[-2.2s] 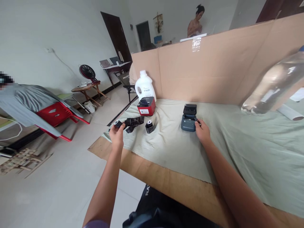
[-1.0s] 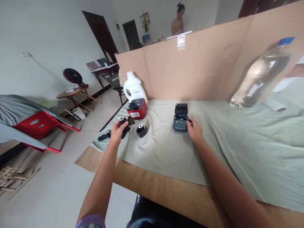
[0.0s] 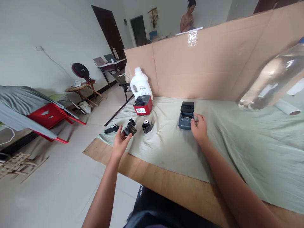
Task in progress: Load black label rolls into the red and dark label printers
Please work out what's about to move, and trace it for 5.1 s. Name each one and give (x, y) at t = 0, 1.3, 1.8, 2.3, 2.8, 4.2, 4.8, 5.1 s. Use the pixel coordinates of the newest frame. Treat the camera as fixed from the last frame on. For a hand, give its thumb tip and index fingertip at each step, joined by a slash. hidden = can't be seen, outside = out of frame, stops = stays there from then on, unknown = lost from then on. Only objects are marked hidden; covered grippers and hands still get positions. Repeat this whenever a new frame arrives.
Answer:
black label roll: (128, 131) (113, 125) (119, 126) (117, 130) stops
black label roll: (113, 128) (113, 128) (113, 128) (113, 128) (107, 126) (152, 139) (151, 142) (153, 143)
left hand: (132, 134)/(123, 125) (116, 127)/(114, 125) (122, 128)/(121, 125) (118, 135)/(116, 132) (111, 126)/(111, 126) (157, 142)/(156, 132) (147, 139)/(154, 135) (149, 141)/(156, 143)
right hand: (193, 119)/(193, 114) (160, 140)/(157, 138) (160, 140)/(158, 138) (161, 140)/(158, 138) (161, 140)/(158, 137) (157, 137)/(162, 142) (155, 141)/(152, 136) (155, 142)/(153, 139)

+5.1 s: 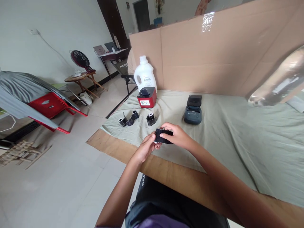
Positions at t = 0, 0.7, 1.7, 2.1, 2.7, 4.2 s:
black label roll: (161, 136) (162, 132) (160, 133) (163, 136) (111, 117) (115, 118)
left hand: (157, 134)/(162, 135) (161, 131)/(162, 129) (163, 137)/(161, 131) (163, 140)/(163, 130) (113, 118)/(109, 113) (118, 121)/(110, 114)
right hand: (162, 135)/(160, 131) (163, 133)/(164, 132) (162, 136)/(167, 138) (162, 136)/(167, 134) (163, 133)/(165, 132) (164, 133)/(164, 131)

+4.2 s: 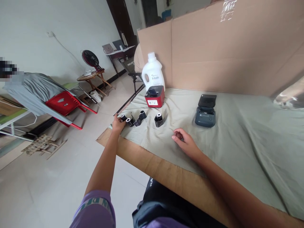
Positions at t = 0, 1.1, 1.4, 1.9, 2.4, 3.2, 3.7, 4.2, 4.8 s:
black label roll: (142, 115) (146, 120) (177, 126) (200, 118) (198, 120) (202, 121) (206, 110) (204, 112) (204, 112)
left hand: (126, 121)/(118, 113) (149, 116)/(147, 112) (178, 123)/(176, 118) (198, 117)/(197, 120) (195, 119)/(194, 121) (198, 124)/(196, 117) (202, 132)/(205, 121) (205, 126)/(209, 117) (204, 125)/(208, 118)
right hand: (173, 136)/(174, 134) (173, 135)/(174, 134) (185, 123)/(183, 126) (204, 118)/(199, 114) (202, 122)/(198, 116) (203, 124)/(200, 119) (209, 109)/(205, 106) (208, 112)/(213, 106) (208, 103)/(211, 99)

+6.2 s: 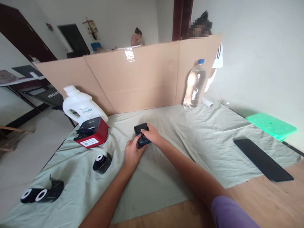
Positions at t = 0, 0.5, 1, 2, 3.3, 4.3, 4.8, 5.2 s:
dark blue label printer: (142, 135) (196, 116) (199, 119) stops
red and black label printer: (92, 133) (92, 133) (92, 133) (94, 131) (149, 131) stops
left hand: (145, 144)/(141, 134) (199, 127)/(196, 117) (202, 129)/(199, 118) (77, 134)/(80, 131) (141, 142)/(137, 133) (139, 141)/(139, 137) (145, 147)/(143, 136) (144, 146)/(143, 138)
right hand: (141, 130)/(142, 128) (202, 109)/(197, 109) (204, 112)/(202, 111) unknown

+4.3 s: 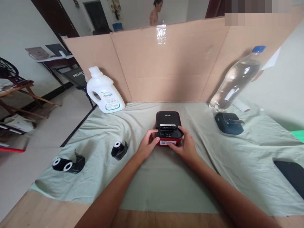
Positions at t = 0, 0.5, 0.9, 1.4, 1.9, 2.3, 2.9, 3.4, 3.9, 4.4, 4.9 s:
red and black label printer: (169, 128) (168, 128) (167, 130) (164, 129) (163, 126) (163, 127) (165, 128) (166, 128) (170, 131) (169, 129) (169, 129)
wide black label roll: (119, 149) (119, 149) (119, 149) (119, 149) (119, 149) (119, 149) (118, 150) (138, 134) (168, 127) (166, 127) (165, 128)
narrow black label roll with long tail: hidden hidden (168, 127) (166, 122) (111, 119) (111, 125) (108, 128) stops
left hand: (158, 137)/(158, 132) (165, 145)/(163, 133) (164, 144)/(163, 135) (164, 145)/(163, 133) (165, 147)/(164, 133) (164, 143)/(164, 132) (164, 143)/(164, 132) (161, 142)/(162, 134) (164, 145)/(163, 135) (166, 148)/(169, 138) (163, 144)/(171, 136)
right hand: (169, 143)/(178, 127) (169, 142)/(179, 124) (179, 121)/(173, 120) (165, 125)/(169, 125) (110, 120)/(109, 116) (111, 128)/(109, 122) (119, 148)/(114, 147) (143, 133)/(134, 124) (169, 119)/(165, 114) (167, 119)/(162, 118) (169, 122)/(165, 121)

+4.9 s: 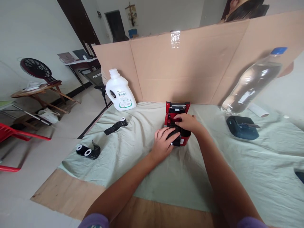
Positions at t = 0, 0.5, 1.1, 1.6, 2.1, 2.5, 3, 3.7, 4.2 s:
narrow black label roll with long tail: (123, 122) (123, 122) (123, 122) (123, 123) (119, 140) stops
left hand: (171, 141)/(179, 134) (172, 143)/(182, 134) (139, 120)/(137, 114) (125, 123)/(124, 119) (122, 140)/(120, 133) (168, 124)/(170, 113) stops
right hand: (178, 121)/(174, 120) (188, 106)/(186, 109) (187, 122)/(185, 115) (187, 122)/(186, 115) (186, 122)/(185, 115) (187, 123)/(186, 115) stops

